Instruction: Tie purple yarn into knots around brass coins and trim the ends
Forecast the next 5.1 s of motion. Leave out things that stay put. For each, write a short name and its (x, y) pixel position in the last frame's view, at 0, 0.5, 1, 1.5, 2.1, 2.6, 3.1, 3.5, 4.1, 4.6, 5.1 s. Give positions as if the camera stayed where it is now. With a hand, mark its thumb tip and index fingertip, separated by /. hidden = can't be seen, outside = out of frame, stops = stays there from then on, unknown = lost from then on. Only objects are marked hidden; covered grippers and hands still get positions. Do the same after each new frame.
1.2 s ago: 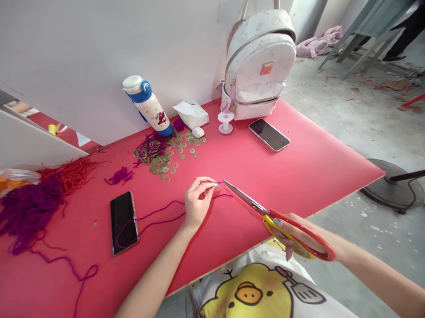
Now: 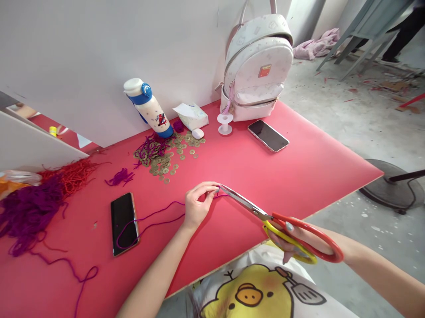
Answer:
scissors with red and yellow handles: (272, 220) (274, 218) (275, 217) (275, 218) (273, 218) (271, 218) (267, 215) (264, 213) (263, 209) stops
left hand: (216, 189)/(221, 192) (218, 189)/(220, 191) (217, 189)/(218, 190) (219, 189)/(216, 191) (220, 191)/(217, 193) (220, 193)/(216, 198) (218, 190)/(213, 194) (218, 188)/(212, 191) (221, 188)/(220, 193) (223, 190)/(223, 197) (225, 194)/(227, 199)
right hand: (281, 229)/(287, 254) (289, 225)/(299, 250) (292, 225)/(297, 249) (290, 225)/(299, 251) (288, 224)/(294, 251) (286, 224)/(291, 248) (282, 221)/(281, 244) (273, 222)/(278, 238) (276, 214)/(274, 236) stops

